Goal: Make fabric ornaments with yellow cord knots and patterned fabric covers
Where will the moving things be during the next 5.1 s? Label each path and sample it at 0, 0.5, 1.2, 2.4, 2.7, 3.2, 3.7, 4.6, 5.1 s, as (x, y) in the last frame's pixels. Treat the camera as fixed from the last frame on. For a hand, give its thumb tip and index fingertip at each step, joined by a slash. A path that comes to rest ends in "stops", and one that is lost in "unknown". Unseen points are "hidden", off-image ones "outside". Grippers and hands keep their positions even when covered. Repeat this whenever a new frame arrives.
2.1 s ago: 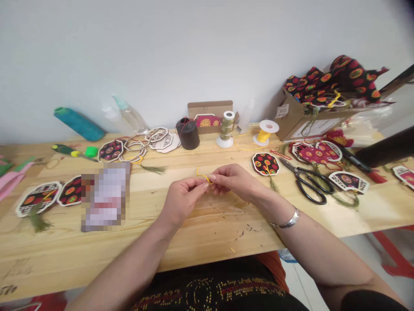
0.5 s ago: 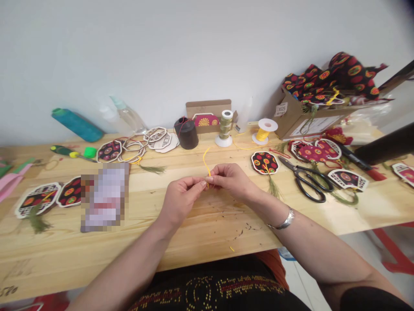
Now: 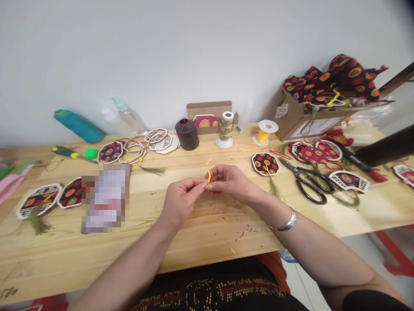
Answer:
right hand: (202, 190)/(208, 181) (207, 184)/(206, 183) (204, 183)/(208, 188) (210, 181)/(212, 185) (210, 181)/(211, 184) (212, 181)/(212, 185) (211, 182)/(213, 186) (208, 189)/(209, 185) (212, 187)/(210, 184)

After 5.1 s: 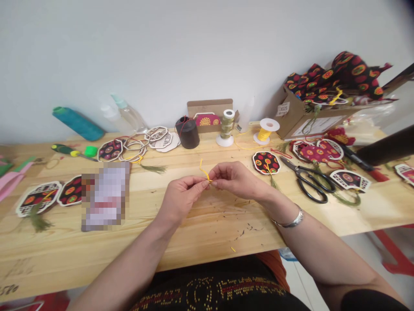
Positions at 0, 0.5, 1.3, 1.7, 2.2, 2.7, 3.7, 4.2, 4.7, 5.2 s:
short yellow cord: (208, 177) (208, 177) (206, 175) (204, 175) (203, 174) (201, 172) (207, 178) stops
left hand: (209, 181)/(210, 184) (209, 184)/(211, 184) (207, 180)/(207, 180) (206, 178)/(206, 179) (205, 177)/(206, 179) (204, 176)/(203, 177) (208, 180)/(208, 181) stops
right hand: (212, 185)/(210, 182) (213, 184)/(210, 182) (213, 180)/(211, 183) (211, 179)/(212, 186) (213, 176)/(206, 180) (215, 167)/(211, 172) (206, 178)/(210, 180) (206, 178)/(209, 180) stops

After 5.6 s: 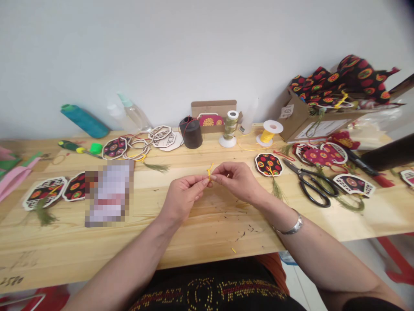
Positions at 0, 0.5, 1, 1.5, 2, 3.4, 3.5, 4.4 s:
short yellow cord: (210, 175) (207, 175) (207, 174) (204, 173) (210, 177) (210, 185) (211, 185) (212, 174)
left hand: (211, 179)/(213, 180) (208, 178)/(210, 181) (209, 178)/(209, 180) (208, 178)/(208, 182) (212, 183)/(212, 190) (210, 183)/(210, 190) (210, 183)/(210, 191) (216, 180)/(211, 169)
right hand: (212, 177)/(211, 179) (210, 173)/(210, 180) (211, 178)/(210, 180) (215, 170)/(214, 179) (215, 174)/(204, 169) (214, 182)/(212, 184) (215, 182)/(213, 185) (212, 178)/(216, 183)

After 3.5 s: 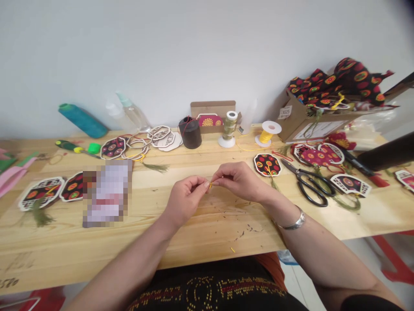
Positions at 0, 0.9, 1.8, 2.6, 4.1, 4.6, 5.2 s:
short yellow cord: (210, 185) (212, 174) (210, 176) (206, 180) (210, 176) (209, 178) (208, 179)
left hand: (209, 183)/(209, 190) (215, 180)/(210, 169) (212, 174)/(208, 179) (209, 171)/(204, 181) (210, 175)/(209, 177) (208, 175)/(208, 182) (208, 175)/(206, 184)

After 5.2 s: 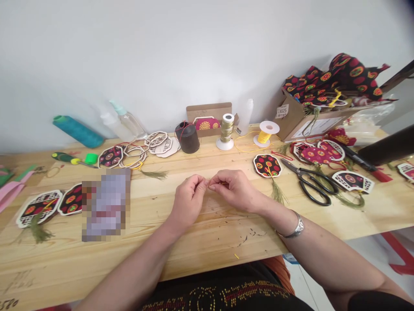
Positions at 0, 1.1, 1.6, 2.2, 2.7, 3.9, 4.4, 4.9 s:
short yellow cord: (208, 184) (212, 179) (212, 181) (210, 182) (211, 181) (214, 174) (214, 174) (212, 180)
left hand: (207, 180)/(206, 189) (206, 178)/(207, 176) (207, 181)/(210, 183) (207, 182)/(208, 185) (202, 177)/(202, 181) (210, 180)/(209, 184) stops
right hand: (213, 185)/(208, 188) (213, 179)/(214, 184) (212, 182)/(214, 187) (213, 184)/(213, 188) (217, 186)/(215, 194) (215, 175)/(219, 181) (215, 175)/(219, 181) (208, 186)/(205, 171)

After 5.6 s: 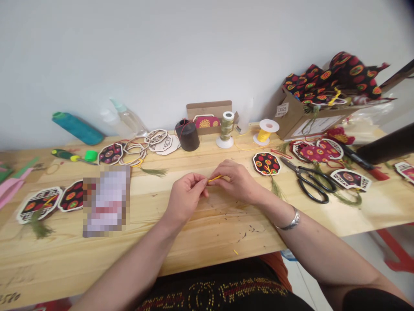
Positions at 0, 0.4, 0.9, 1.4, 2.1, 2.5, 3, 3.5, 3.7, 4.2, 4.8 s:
left hand: (210, 179)/(208, 183) (209, 179)/(209, 182) (210, 179)/(209, 183) (211, 180)/(210, 184) (211, 182)/(209, 184) (210, 181)/(209, 183) (207, 175)/(206, 175) (210, 173)/(210, 193) (212, 177)/(210, 195) (209, 180)/(207, 194) (208, 180)/(207, 190)

